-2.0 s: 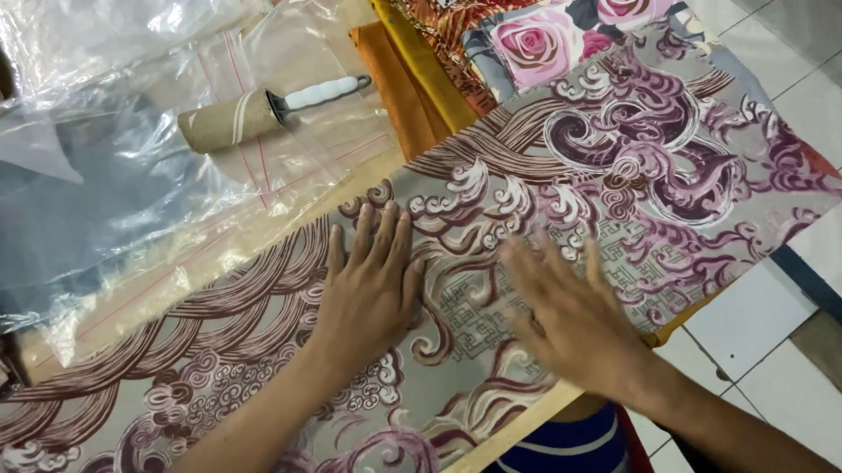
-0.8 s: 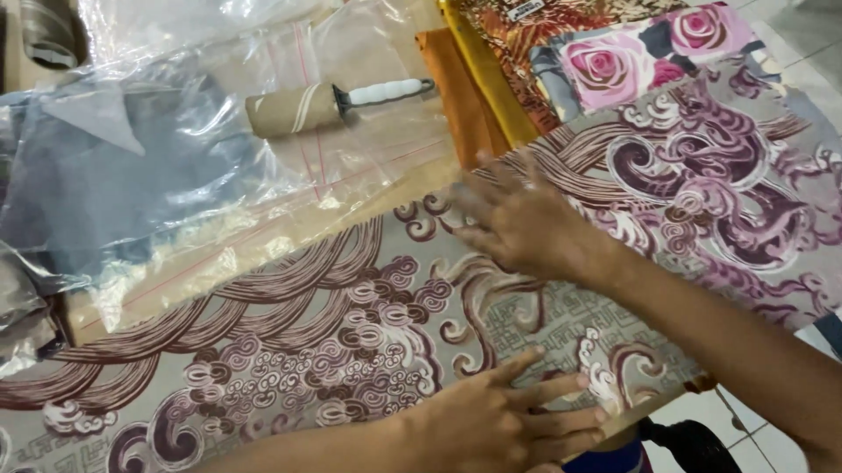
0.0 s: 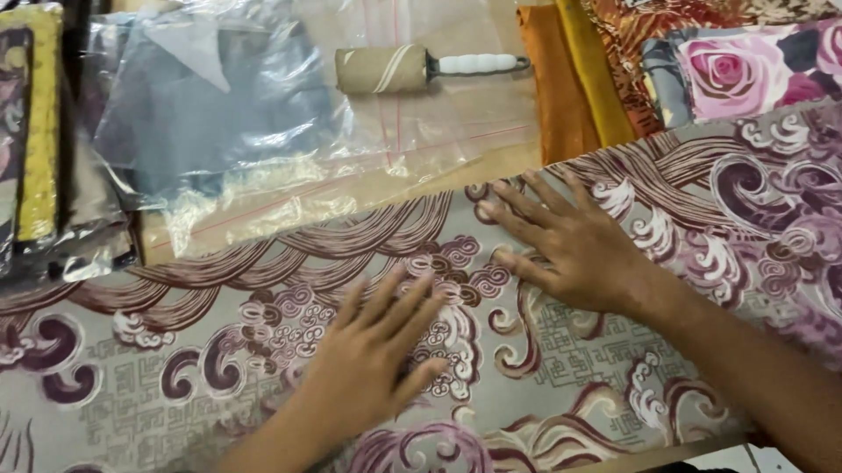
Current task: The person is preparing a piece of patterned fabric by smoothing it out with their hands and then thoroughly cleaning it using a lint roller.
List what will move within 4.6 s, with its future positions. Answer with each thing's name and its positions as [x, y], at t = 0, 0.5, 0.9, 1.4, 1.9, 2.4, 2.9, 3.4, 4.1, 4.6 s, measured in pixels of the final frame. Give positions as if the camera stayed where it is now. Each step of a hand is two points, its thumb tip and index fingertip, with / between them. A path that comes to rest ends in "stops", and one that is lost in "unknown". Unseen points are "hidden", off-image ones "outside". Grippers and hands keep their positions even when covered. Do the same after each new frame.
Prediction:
left hand: [448, 366]/[446, 290] [369, 349]/[345, 276] [368, 351]/[345, 277] [370, 349]/[346, 277] [383, 359]/[345, 281] [493, 454]/[511, 363] [471, 415]/[449, 390] [394, 284]/[399, 234] stops
right hand: [500, 260]/[480, 203] [464, 431]/[414, 396] [451, 391]/[404, 350] [453, 283]/[429, 236] [471, 253]/[451, 199] [471, 253]/[450, 200] [467, 237]/[462, 181] [458, 286]/[436, 228] outside outside

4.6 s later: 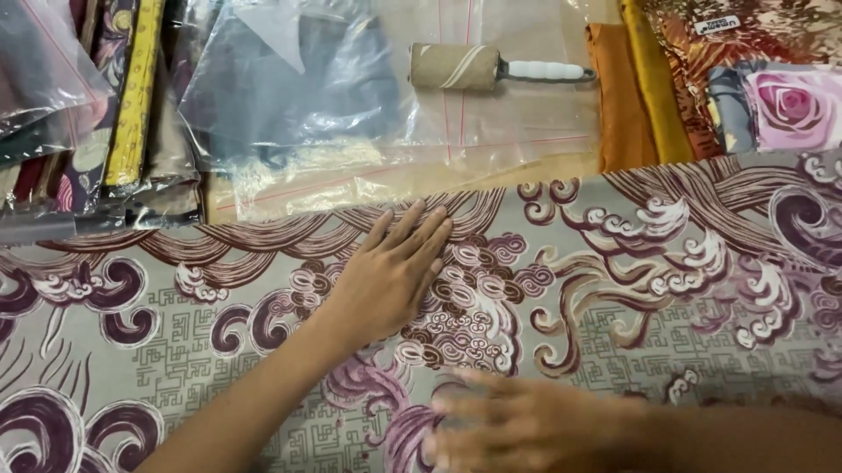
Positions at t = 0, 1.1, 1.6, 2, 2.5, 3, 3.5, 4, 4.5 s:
left hand: [445, 267]/[454, 222] outside/[566, 437] [517, 467]/[573, 446] [513, 467]/[569, 445] [521, 458]/[571, 429] [517, 446]/[572, 424] [519, 443]/[575, 434] [335, 355]/[341, 299] [247, 296]/[231, 246]
right hand: outside/[439, 472] [451, 324]/[414, 290] [386, 295]/[362, 237] [356, 282]/[336, 218] [340, 345]/[298, 294] [315, 377]/[270, 344] [304, 291]/[279, 233] [321, 262]/[299, 212] [315, 443]/[252, 386]

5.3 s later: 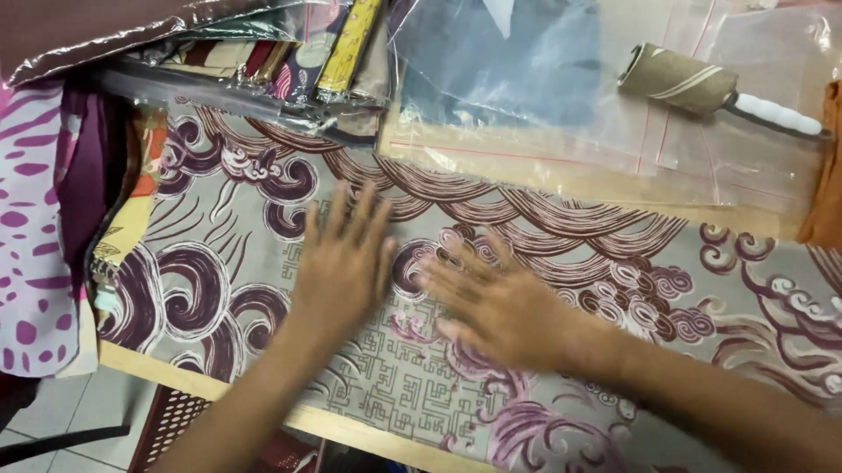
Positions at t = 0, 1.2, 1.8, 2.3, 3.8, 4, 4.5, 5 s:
left hand: [393, 246]/[386, 193] [320, 295]/[289, 238] [243, 309]/[191, 255] [310, 297]/[275, 231] [200, 179]/[168, 147] [345, 222]/[330, 175] [236, 155]/[179, 121] [311, 188]/[292, 134]
right hand: [438, 333]/[415, 277] [417, 251]/[402, 195] [419, 252]/[402, 194] [420, 250]/[401, 194] [420, 253]/[402, 196] [422, 253]/[405, 201] stops

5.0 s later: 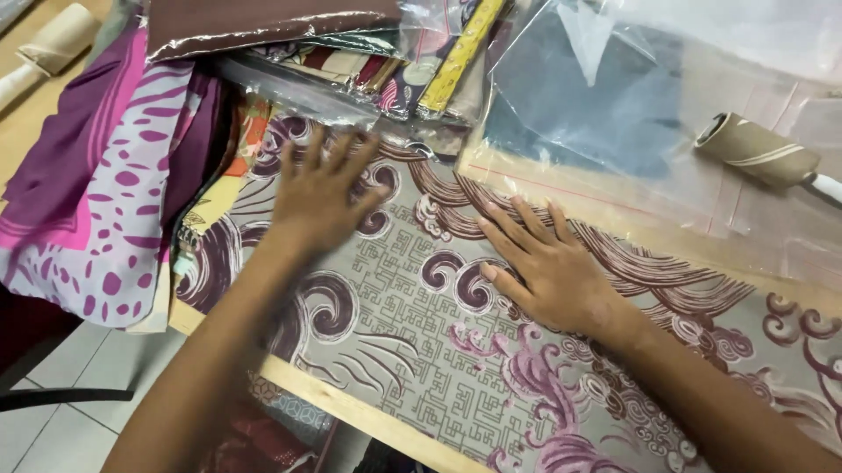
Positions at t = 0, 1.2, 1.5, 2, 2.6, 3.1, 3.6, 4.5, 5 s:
left hand: [390, 195]/[379, 142] [382, 197]/[324, 137] [422, 215]/[412, 170] [357, 156]/[307, 120] [337, 148]/[291, 115] [382, 301]/[363, 244] [273, 261]/[257, 239] [429, 428]/[452, 367] [436, 444]/[446, 425]
right hand: [484, 275]/[475, 223] [482, 275]/[472, 222] [484, 276]/[473, 225] [501, 235]/[530, 192] [487, 259]/[494, 199] [489, 257]/[508, 200] [495, 252]/[510, 195] outside outside

